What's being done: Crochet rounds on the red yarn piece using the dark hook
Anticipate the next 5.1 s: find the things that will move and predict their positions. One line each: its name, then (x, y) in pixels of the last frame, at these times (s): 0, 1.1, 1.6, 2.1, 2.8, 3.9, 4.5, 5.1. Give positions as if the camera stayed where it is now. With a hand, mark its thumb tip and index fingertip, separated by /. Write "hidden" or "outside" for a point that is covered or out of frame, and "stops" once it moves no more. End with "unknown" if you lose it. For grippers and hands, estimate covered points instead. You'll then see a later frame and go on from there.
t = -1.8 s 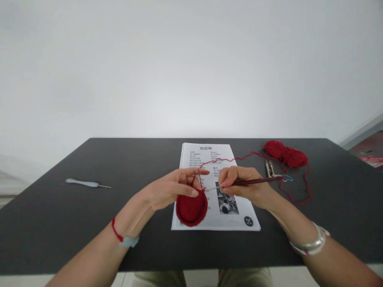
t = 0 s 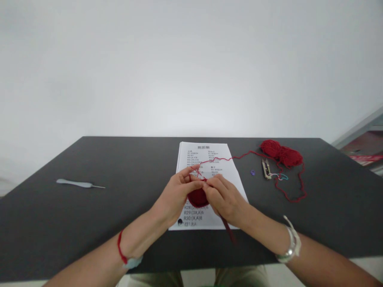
red crocheted round piece: (199, 195) (201, 194) (194, 194) (190, 203) (195, 193) (196, 187) (196, 185) (195, 193)
dark-handled crochet hook: (222, 217) (226, 218) (242, 187) (236, 177) (243, 185) (238, 190) (236, 176) (239, 186)
left hand: (208, 183)/(203, 166) (211, 184)/(204, 162) (201, 182)/(201, 163) (199, 192)/(204, 173) (206, 183)/(201, 164) (205, 179)/(198, 159) (204, 182)/(204, 163) (203, 181)/(203, 162)
right hand: (208, 192)/(202, 200) (208, 190)/(206, 196) (213, 183)/(217, 184) (216, 185)/(221, 182) (214, 184)/(219, 187) (211, 182)/(215, 185) (215, 178)/(221, 181) (212, 182)/(216, 183)

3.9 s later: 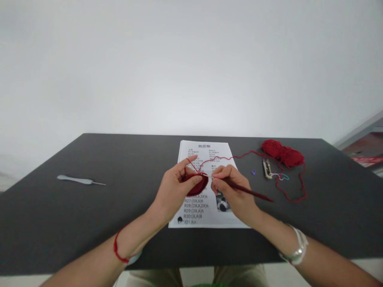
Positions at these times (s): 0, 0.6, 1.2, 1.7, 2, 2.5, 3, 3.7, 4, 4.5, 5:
red crocheted round piece: (197, 185) (197, 183) (196, 191) (189, 204) (197, 189) (197, 189) (198, 184) (195, 183) (194, 181) (201, 197) (189, 199)
dark-handled crochet hook: (240, 188) (238, 175) (241, 184) (243, 180) (236, 176) (245, 185) (233, 214) (244, 192) (244, 178) (234, 212) (244, 180)
left hand: (206, 177)/(200, 157) (205, 180)/(205, 161) (205, 179)/(204, 160) (200, 193)/(207, 171) (207, 183)/(204, 164) (207, 181)/(202, 161) (210, 184)/(207, 164) (205, 177)/(201, 158) (206, 181)/(207, 167) (212, 184)/(210, 164) (199, 191)/(205, 169)
right hand: (212, 181)/(216, 184) (216, 177)/(223, 179) (213, 181)/(217, 181) (219, 187)/(225, 185) (215, 177)/(220, 178) (217, 181)/(222, 184) (211, 192)/(208, 202) (215, 183)/(218, 187) (218, 180)/(224, 182) (212, 191)/(211, 198) (217, 186)/(223, 185)

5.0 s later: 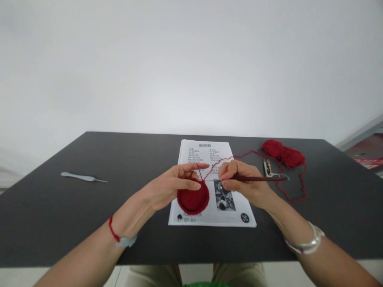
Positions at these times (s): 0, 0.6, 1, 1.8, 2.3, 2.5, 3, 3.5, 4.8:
red crocheted round piece: (193, 197) (201, 186) (201, 183) (201, 181) (200, 181) (206, 189) (196, 188) (191, 197) (206, 189)
dark-handled crochet hook: (249, 179) (244, 174) (250, 187) (236, 212) (239, 173) (238, 210) (247, 186) (246, 178) (246, 175)
left hand: (203, 188)/(209, 168) (212, 179)/(208, 161) (210, 178)/(206, 160) (213, 179)/(208, 159) (210, 179)/(209, 159) (217, 182)/(211, 160) (206, 178)/(207, 161) (202, 192)/(210, 176) (211, 183)/(211, 163)
right hand: (222, 184)/(227, 183) (222, 174)/(227, 177) (219, 180)/(223, 185) (215, 188)/(213, 197) (222, 174)/(228, 178) (215, 186)/(217, 191) (218, 179)/(222, 182) (222, 185)/(228, 184) (225, 171)/(229, 174)

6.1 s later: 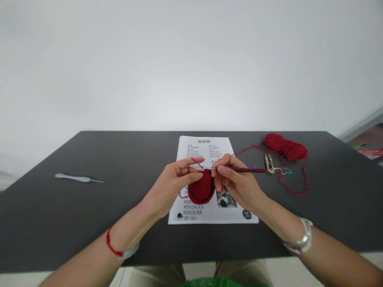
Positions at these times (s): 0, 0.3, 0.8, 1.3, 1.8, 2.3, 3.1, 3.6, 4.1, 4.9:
red crocheted round piece: (201, 187) (201, 187) (199, 185) (201, 186) (200, 186) (198, 186) (197, 182) (197, 184) (197, 185) (192, 175)
dark-handled crochet hook: (239, 170) (238, 170) (237, 169) (238, 169) (237, 170) (236, 170) (246, 174) (251, 181) (243, 202) (241, 201)
left hand: (207, 175)/(207, 162) (208, 177)/(206, 160) (207, 178)/(205, 159) (206, 176)/(206, 158) (206, 175)/(206, 161) (206, 177)/(204, 160) (204, 176)/(203, 158) (205, 175)/(202, 157) (206, 176)/(203, 157) (201, 171)/(202, 152)
right hand: (218, 167)/(221, 170) (218, 168)/(221, 171) (217, 167)/(220, 171) (219, 165)/(221, 170) (218, 165)/(220, 170) (217, 167)/(219, 171) (217, 173)/(224, 176) (218, 175)/(224, 180) (214, 184)/(213, 195) (214, 183)/(214, 193)

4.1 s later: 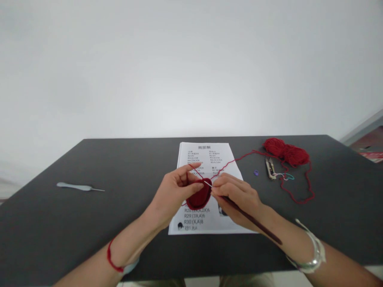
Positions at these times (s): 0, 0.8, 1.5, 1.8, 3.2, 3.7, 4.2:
red crocheted round piece: (198, 195) (193, 184) (200, 201) (193, 197) (201, 198) (199, 191) (200, 191)
dark-handled crochet hook: (245, 214) (243, 213) (226, 226) (247, 196) (239, 178) (246, 185) (250, 207)
left hand: (207, 186)/(203, 166) (201, 180)/(202, 160) (212, 187)/(209, 165) (201, 184)/(203, 163) (209, 187)/(208, 168) (204, 182)/(201, 163) (203, 181)/(201, 162)
right hand: (216, 194)/(214, 206) (215, 194)/(215, 204) (211, 196)/(204, 203) (212, 187)/(219, 189) (218, 176)/(223, 180) (218, 181)/(224, 184) (216, 188)/(220, 196)

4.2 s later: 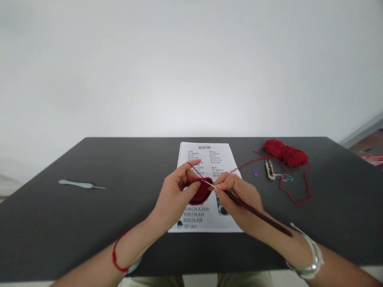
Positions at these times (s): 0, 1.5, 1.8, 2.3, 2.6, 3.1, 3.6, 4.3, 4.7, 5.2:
red crocheted round piece: (200, 191) (198, 190) (196, 186) (196, 187) (199, 194) (197, 196) (191, 200) (186, 208) (193, 195) (204, 200)
dark-handled crochet hook: (248, 207) (240, 207) (242, 185) (243, 185) (234, 179) (233, 180) (239, 180) (243, 183) (235, 179) (227, 218)
left hand: (204, 182)/(202, 162) (200, 179)/(201, 162) (194, 179)/(204, 172) (196, 179)/(199, 184) (205, 183)/(203, 162) (210, 186)/(203, 160) (200, 190)/(204, 165) (194, 197)/(206, 176) (203, 188)/(205, 167) (215, 189)/(206, 162)
right hand: (216, 188)/(219, 196) (211, 190)/(213, 195) (214, 181)/(218, 188) (216, 180)/(220, 185) (217, 177)/(224, 182) (215, 177)/(222, 182) (216, 180)/(223, 181) (222, 186)/(228, 187) (219, 179)/(224, 181) (210, 191)/(208, 201)

